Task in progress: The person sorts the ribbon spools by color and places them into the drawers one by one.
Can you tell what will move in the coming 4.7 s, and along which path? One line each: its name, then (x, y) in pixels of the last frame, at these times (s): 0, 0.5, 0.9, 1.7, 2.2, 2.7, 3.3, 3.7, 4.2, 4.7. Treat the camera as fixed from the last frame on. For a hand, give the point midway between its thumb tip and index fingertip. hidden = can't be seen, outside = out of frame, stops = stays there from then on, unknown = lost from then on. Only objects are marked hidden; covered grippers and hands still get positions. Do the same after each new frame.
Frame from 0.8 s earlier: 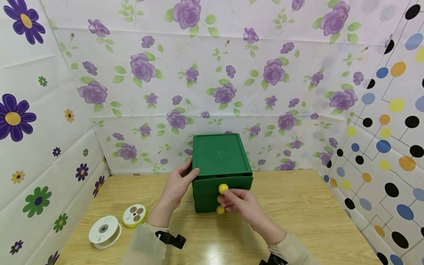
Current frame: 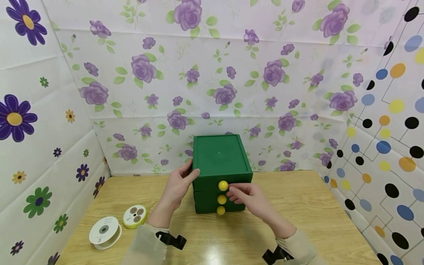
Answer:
right hand: (225, 187) (247, 158) (243, 159) stops

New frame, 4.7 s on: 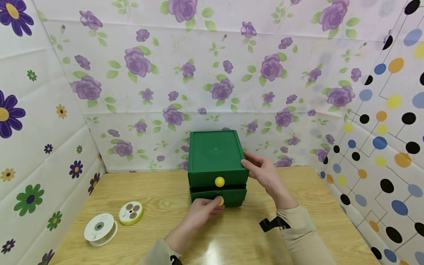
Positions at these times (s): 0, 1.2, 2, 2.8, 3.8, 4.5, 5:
green middle drawer with yellow knob: (219, 197) (220, 204) (221, 209) (222, 212) stops
left hand: (220, 200) (221, 214) (222, 222) (223, 226) (177, 228) (143, 207) (140, 208)

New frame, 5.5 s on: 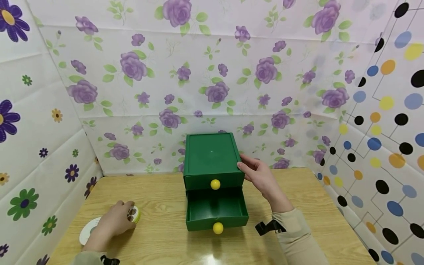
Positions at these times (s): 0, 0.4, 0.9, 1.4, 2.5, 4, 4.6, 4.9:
yellow ribbon spool: (132, 215) (133, 215) (135, 215) (146, 209) (215, 205) (233, 209) (233, 213) (233, 214)
left hand: (136, 212) (136, 212) (139, 211) (152, 205) (220, 205) (234, 210) stops

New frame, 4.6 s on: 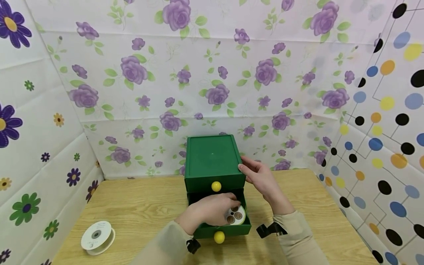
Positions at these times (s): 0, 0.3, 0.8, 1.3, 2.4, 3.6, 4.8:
left hand: (233, 211) (233, 213) (232, 213) (231, 210) (191, 220) (130, 215) (109, 231)

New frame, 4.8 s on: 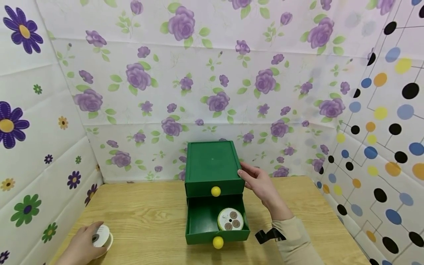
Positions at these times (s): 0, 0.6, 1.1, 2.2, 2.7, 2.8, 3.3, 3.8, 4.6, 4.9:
white spool of gold ribbon: (99, 239) (99, 240) (99, 240) (129, 227) (146, 224) (149, 223) (162, 216) (194, 213) (204, 216) (204, 217)
left hand: (107, 235) (106, 236) (106, 235) (132, 222) (150, 217) (154, 216) (168, 210) (197, 207) (207, 211) (206, 213)

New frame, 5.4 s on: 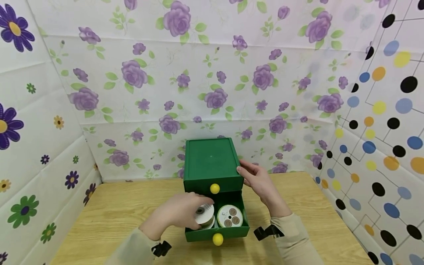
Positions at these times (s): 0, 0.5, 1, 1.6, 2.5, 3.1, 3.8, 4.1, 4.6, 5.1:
green middle drawer with yellow knob: (217, 228) (217, 228) (217, 228) (217, 228) (217, 228) (217, 228) (217, 228) (218, 225) (217, 219) (216, 214)
left hand: (206, 213) (206, 215) (204, 215) (209, 210) (214, 253) (217, 243) (218, 238) (219, 235) (218, 228) (216, 220)

